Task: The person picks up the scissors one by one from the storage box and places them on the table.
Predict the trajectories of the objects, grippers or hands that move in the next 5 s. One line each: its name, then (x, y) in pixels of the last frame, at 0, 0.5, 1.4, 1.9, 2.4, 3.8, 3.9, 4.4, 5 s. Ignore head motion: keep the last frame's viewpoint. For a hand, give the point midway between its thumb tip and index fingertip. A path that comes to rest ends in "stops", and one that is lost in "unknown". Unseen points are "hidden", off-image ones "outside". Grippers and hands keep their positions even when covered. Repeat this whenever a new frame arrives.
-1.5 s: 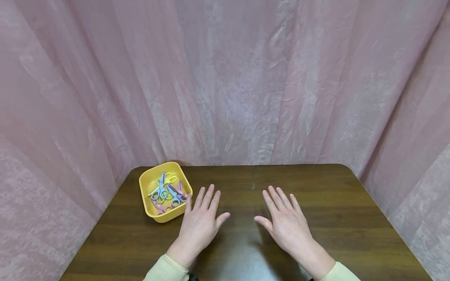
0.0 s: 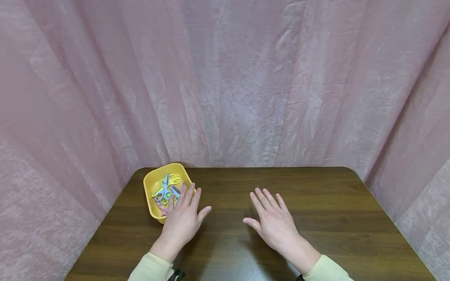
yellow plastic storage box: (168, 193) (168, 193) (168, 193) (168, 193) (169, 193) (174, 193) (174, 193) (179, 193) (187, 194)
left hand: (203, 198) (193, 196) (176, 195) (170, 196) (163, 196) (162, 201) (163, 200) (168, 201) (173, 200)
right hand: (246, 206) (234, 205) (208, 207) (198, 209) (193, 207) (195, 208) (196, 208) (200, 210) (207, 213)

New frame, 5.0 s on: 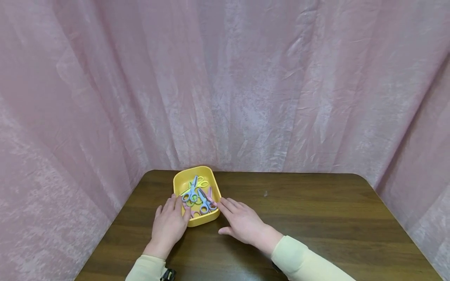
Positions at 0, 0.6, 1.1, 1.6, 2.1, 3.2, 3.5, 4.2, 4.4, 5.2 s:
yellow plastic storage box: (197, 196) (203, 197) (209, 197) (215, 198) (220, 198) (233, 201) (236, 202) (241, 203) stops
left hand: (183, 202) (189, 201) (194, 202) (200, 202) (205, 202) (217, 204) (219, 205) (222, 204) (223, 204) (228, 209)
right hand: (216, 215) (222, 217) (228, 220) (234, 222) (238, 224) (252, 229) (254, 230) (258, 233) (260, 232) (263, 231)

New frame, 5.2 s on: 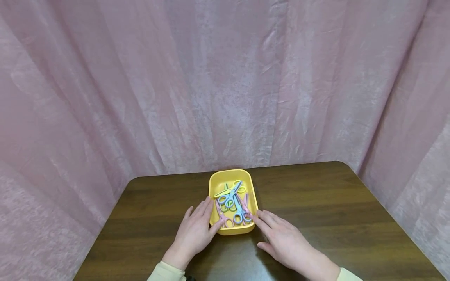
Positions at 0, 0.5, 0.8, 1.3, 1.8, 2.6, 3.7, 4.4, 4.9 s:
pink scissors: (245, 209) (245, 209) (245, 209) (243, 208) (242, 208) (244, 205) (271, 196) (285, 201) (283, 202)
right hand: (252, 229) (247, 215) (246, 213) (244, 212) (243, 210) (242, 206) (271, 199) (283, 202) (282, 214)

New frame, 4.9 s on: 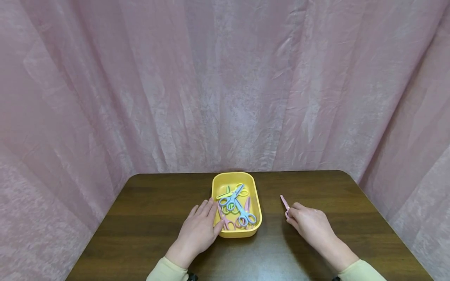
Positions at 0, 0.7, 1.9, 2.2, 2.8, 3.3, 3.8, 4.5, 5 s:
pink scissors: (288, 208) (285, 207) (286, 210) (286, 210) (290, 207) (299, 203) (308, 201) (320, 197) (329, 194)
right hand: (285, 219) (284, 224) (282, 232) (281, 232) (284, 229) (292, 223) (300, 218) (312, 214) (321, 210)

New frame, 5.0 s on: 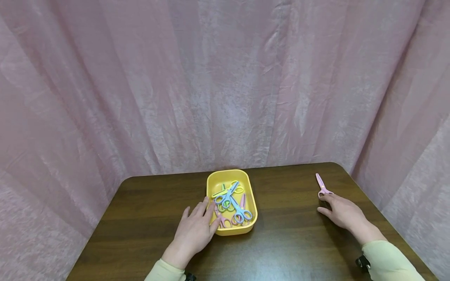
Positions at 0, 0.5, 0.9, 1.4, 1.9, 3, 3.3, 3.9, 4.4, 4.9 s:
pink scissors: (323, 187) (329, 183) (332, 180) (335, 178) stops
right hand: (316, 203) (322, 197) (326, 195) (327, 192) (330, 190) (330, 189) (329, 187) (323, 184) (308, 184) (294, 188)

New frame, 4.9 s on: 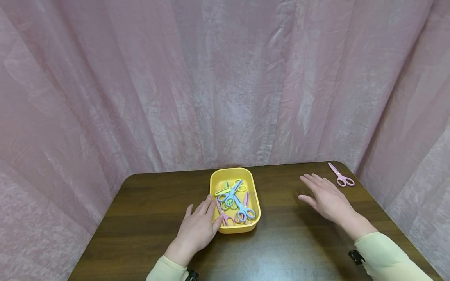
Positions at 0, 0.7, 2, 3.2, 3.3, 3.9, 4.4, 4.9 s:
right hand: (297, 187) (276, 193) (242, 208) (239, 215) (239, 215) stops

